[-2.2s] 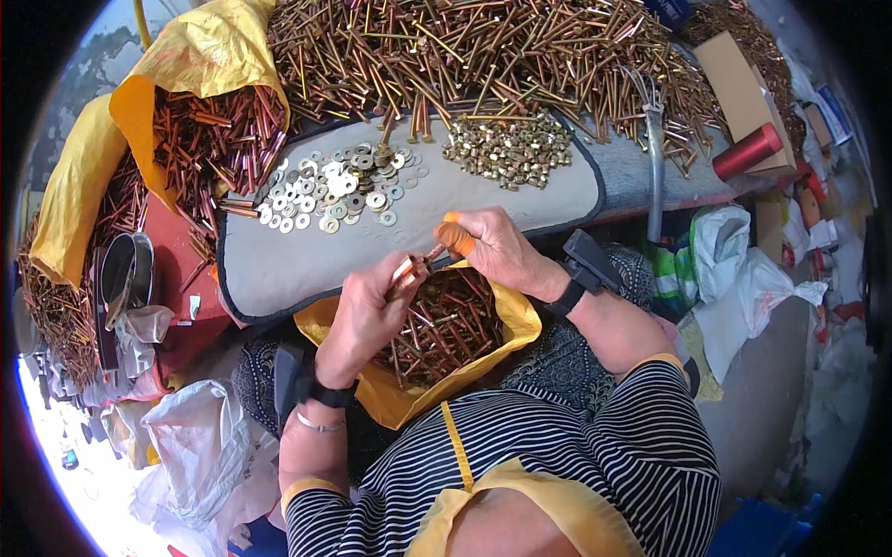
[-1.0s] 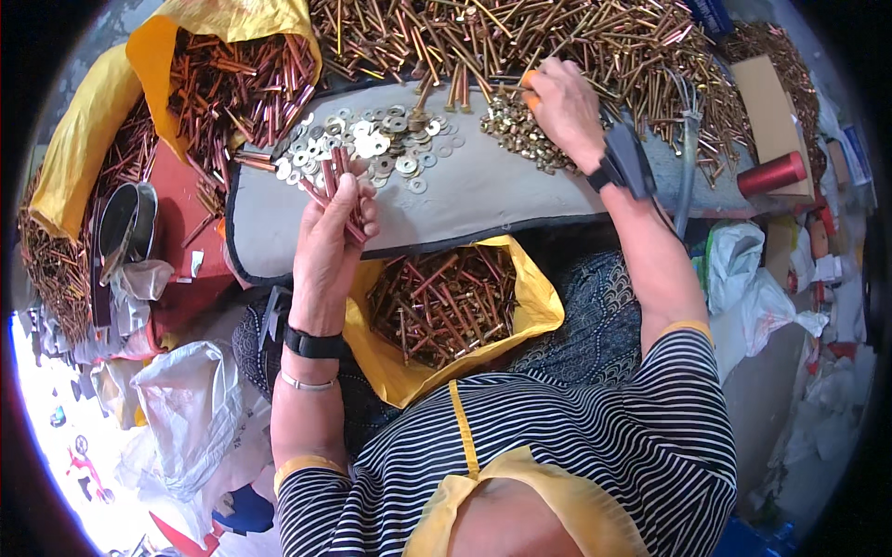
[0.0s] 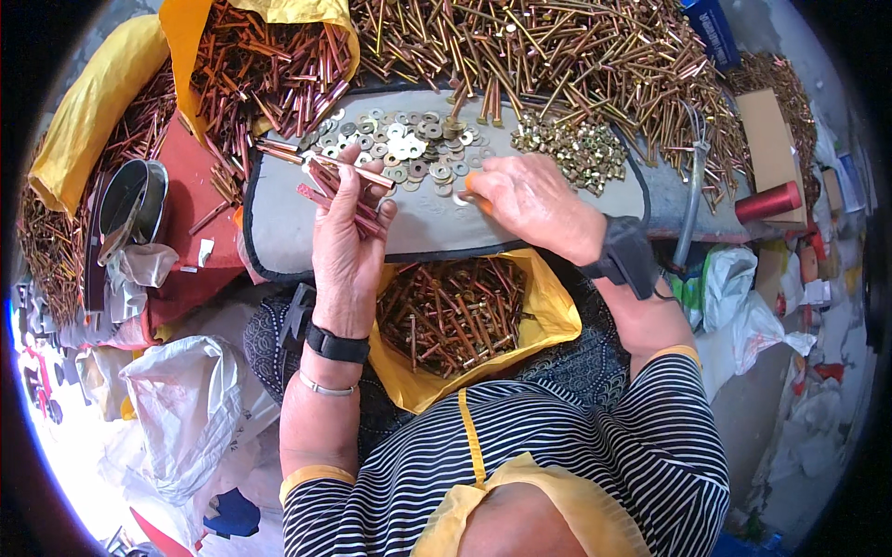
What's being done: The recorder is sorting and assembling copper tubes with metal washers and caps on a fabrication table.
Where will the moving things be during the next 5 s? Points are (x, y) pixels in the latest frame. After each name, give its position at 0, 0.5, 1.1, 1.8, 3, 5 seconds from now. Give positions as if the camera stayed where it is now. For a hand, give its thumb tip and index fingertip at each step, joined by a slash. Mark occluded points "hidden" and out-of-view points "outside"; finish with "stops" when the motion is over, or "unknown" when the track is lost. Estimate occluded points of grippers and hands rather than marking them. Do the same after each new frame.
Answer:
bunch of copper tubes: (344, 192) (374, 193) (402, 199) (393, 191) (476, 228) (462, 240)
long brass bolt: (470, 195) (475, 196) (482, 196) (401, 179) (509, 223) (495, 233)
left hand: (343, 168)/(353, 152) (385, 171)/(392, 161) (424, 183)/(431, 176) (397, 180)/(407, 162) (494, 240)/(506, 236) (481, 251)/(490, 245)
right hand: (484, 198)/(484, 191) (504, 202)/(493, 200) (500, 205)/(489, 176) (550, 158)/(545, 144) (520, 203)/(520, 198) (510, 219)/(511, 223)

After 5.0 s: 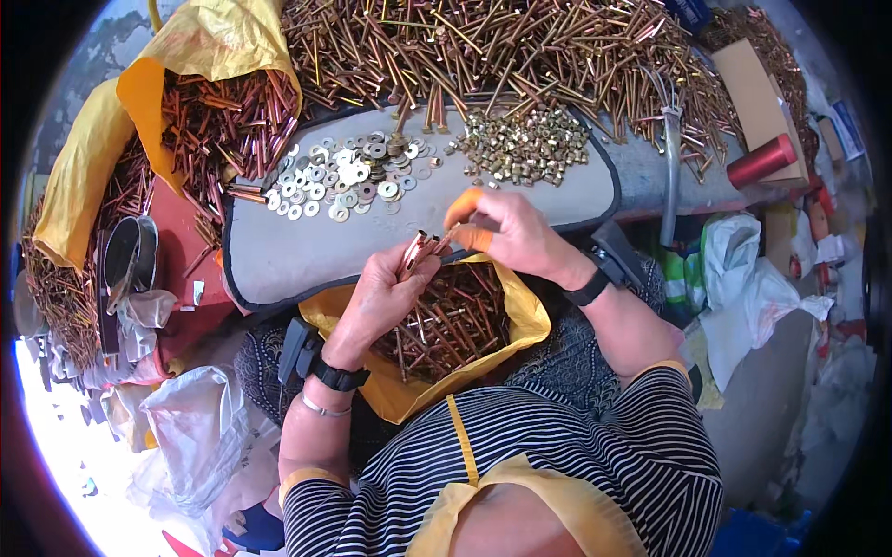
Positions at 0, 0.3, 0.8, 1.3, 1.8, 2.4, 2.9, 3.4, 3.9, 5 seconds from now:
bunch of copper tubes: (415, 253) (416, 253) (341, 216) (332, 216) (311, 219) (330, 217) (343, 220) (357, 219) (389, 203) (436, 232)
long brass bolt: hidden hidden hidden (524, 92) (428, 178) (452, 204) (414, 205) (372, 208) hidden (478, 216)
left hand: (434, 262)/(445, 254) (436, 265)/(441, 256) (363, 216)/(378, 205) (336, 209)/(343, 189) (307, 205)/(317, 189) (327, 201)/(341, 185) (351, 202)/(366, 201) (358, 202)/(375, 183) (411, 200)/(429, 199) (461, 244)/(470, 253)
right hand: (453, 227)/(459, 230) (454, 227)/(458, 215) (531, 102)/(547, 93) (555, 75)/(547, 75) (436, 181)/(429, 171) (465, 199)/(448, 197) (431, 212)/(421, 193) (457, 151)/(454, 137) (492, 158)/(490, 150) (497, 190)/(491, 186)

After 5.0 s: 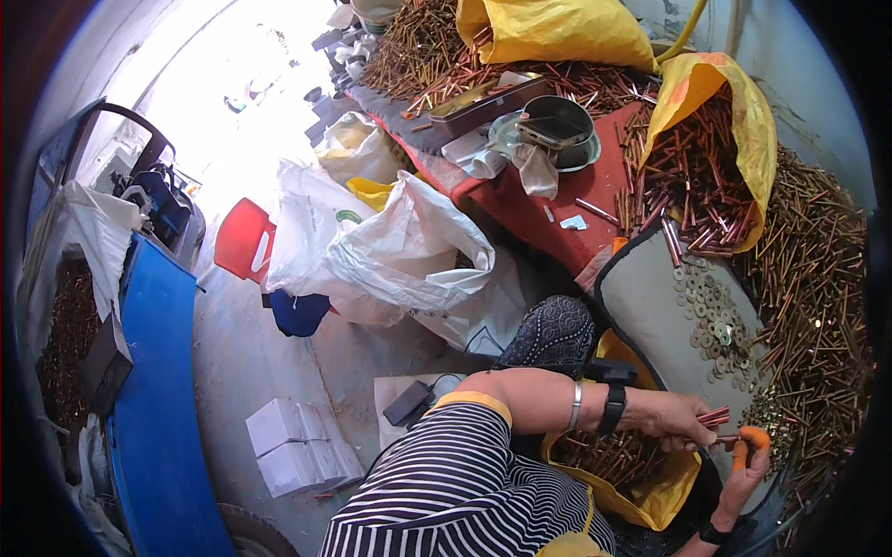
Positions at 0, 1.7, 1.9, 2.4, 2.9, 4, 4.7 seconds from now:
bunch of copper tubes: (712, 419) (709, 425) (710, 423) (711, 429) (699, 432) (699, 360) (696, 330)
left hand: (711, 441)/(704, 448) (703, 439)/(708, 436) (704, 437)/(708, 433) (704, 442)/(709, 439) (698, 440)/(718, 437) (710, 359)/(716, 358) (706, 316)/(713, 313)
right hand: (742, 439)/(742, 433) (739, 434)/(735, 433) (740, 439)/(737, 437) (740, 440)/(739, 440) (720, 440)/(718, 439) (757, 359)/(755, 353) (738, 428)/(746, 420)

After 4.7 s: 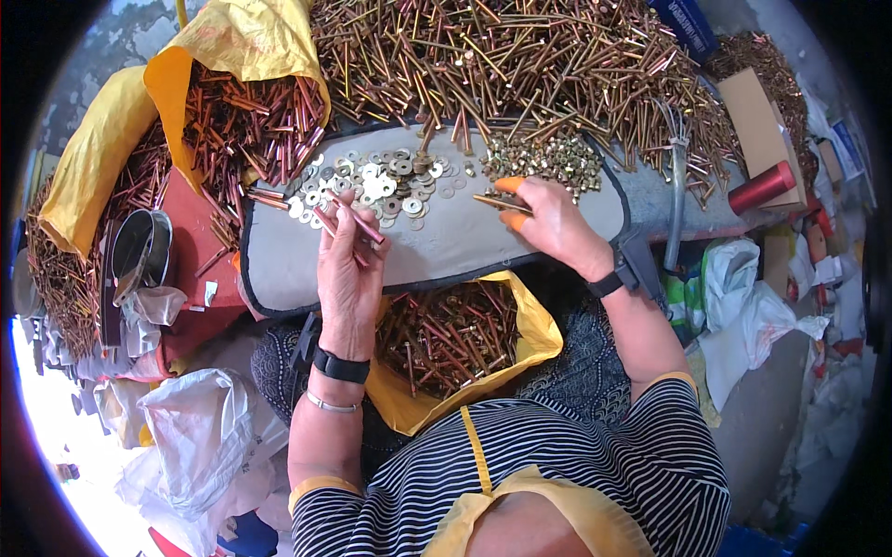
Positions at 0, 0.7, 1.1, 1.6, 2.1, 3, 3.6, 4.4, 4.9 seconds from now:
bunch of copper tubes: (350, 226) (352, 226) (374, 224) (380, 226) (383, 227) (385, 227) (432, 234) (463, 229) (470, 238)
long brass bolt: (502, 203) (481, 202) (487, 203) (493, 205) (459, 222) (390, 214) (463, 219) (487, 217) (507, 228)
flat metal washer: hidden hidden hidden (492, 207) (451, 221) hidden hidden hidden hidden
left hand: (338, 210)/(348, 193) (344, 212)/(355, 196) (368, 209)/(378, 199) (373, 212)/(387, 203) (384, 216)/(395, 207) (385, 208)/(400, 191) (454, 231)/(467, 234) (470, 243)/(463, 238) (487, 252)/(479, 252)
right hand: (507, 206)/(504, 193) (494, 201)/(478, 198) (506, 209)/(500, 204) (513, 209)/(487, 200) (480, 232)/(457, 212) (505, 195)/(497, 186) (519, 183)/(508, 176) (506, 187)/(501, 193) (526, 209)/(524, 207)

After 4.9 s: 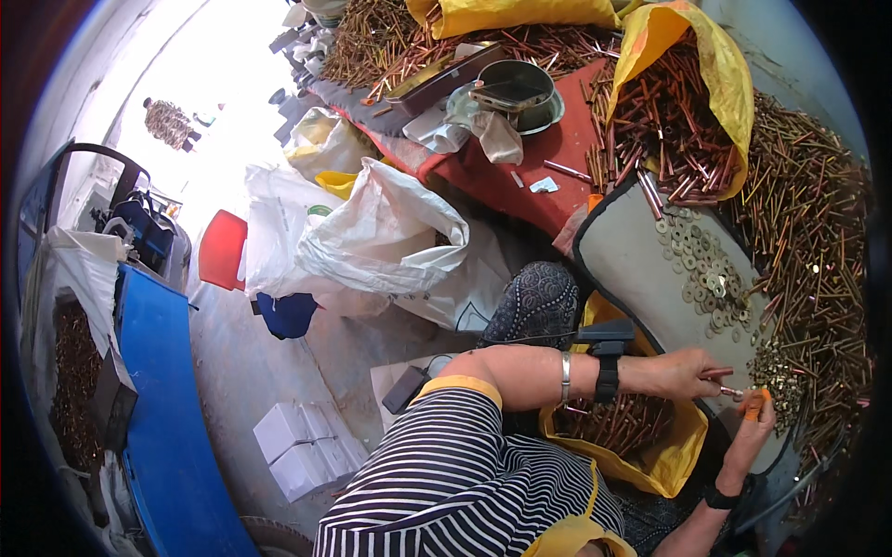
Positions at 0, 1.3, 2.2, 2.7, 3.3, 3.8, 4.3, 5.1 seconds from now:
bunch of copper tubes: (715, 373) (691, 360) (677, 377) (695, 315) (708, 325) (703, 261) (697, 269) (713, 326)
long brass bolt: (732, 393) (704, 382) (686, 399) hidden hidden hidden hidden hidden
long brass bolt: hidden hidden hidden hidden (779, 358) (727, 337) (729, 346) (734, 362)
left hand: (715, 392)/(707, 386) (700, 383)/(700, 384) (681, 386)/(682, 385) (701, 304)/(705, 310) (708, 316)/(712, 316) (687, 266)/(691, 264) (687, 262)/(692, 254) (713, 315)/(713, 315)
right hand: (749, 394)/(747, 392) (721, 381)/(720, 380) (725, 385)/(730, 387) (800, 360)/(799, 353) (793, 359)/(794, 352) (729, 342)/(732, 331) (706, 330)/(707, 337) (734, 365)/(747, 345)

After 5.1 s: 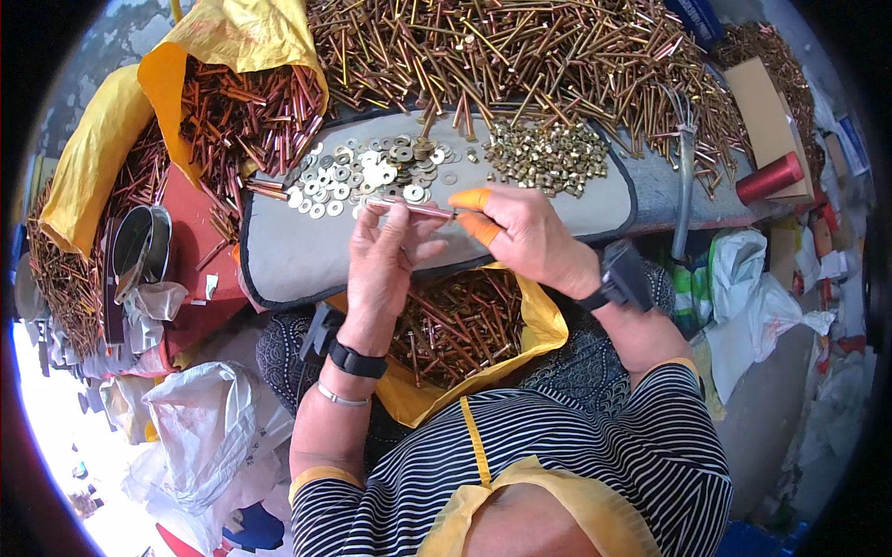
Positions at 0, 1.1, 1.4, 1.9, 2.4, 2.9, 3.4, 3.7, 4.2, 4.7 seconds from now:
bunch of copper tubes: (411, 210) (439, 212) (458, 220) (463, 230) (482, 245) (469, 236) (473, 231) (472, 239) (466, 238) (492, 237)
long brass bolt: (457, 214) (460, 216) (461, 216) (465, 227) (485, 242) (471, 234) (477, 228) (476, 236) (470, 236) (502, 229)
small brass cap nut: hidden hidden (474, 195) (474, 217) (496, 229) (480, 227) (488, 218) (489, 224) (480, 227) (518, 216)
left hand: (397, 206)/(403, 202) (432, 219)/(446, 215) (447, 229)/(467, 235) (458, 245)/(467, 239) (471, 259)/(488, 260) (462, 250)/(469, 234) (462, 250)/(470, 238) (464, 252)/(472, 239) (461, 253)/(468, 245) (483, 252)/(485, 240)
right hand: (462, 215)/(451, 188) (478, 172)/(468, 160) (482, 203)/(477, 196) (478, 214)/(476, 203) (497, 233)/(495, 223) (484, 213)/(483, 209) (486, 213)/(494, 197) (484, 229)/(485, 218) (490, 218)/(493, 207) (512, 212)/(515, 208)

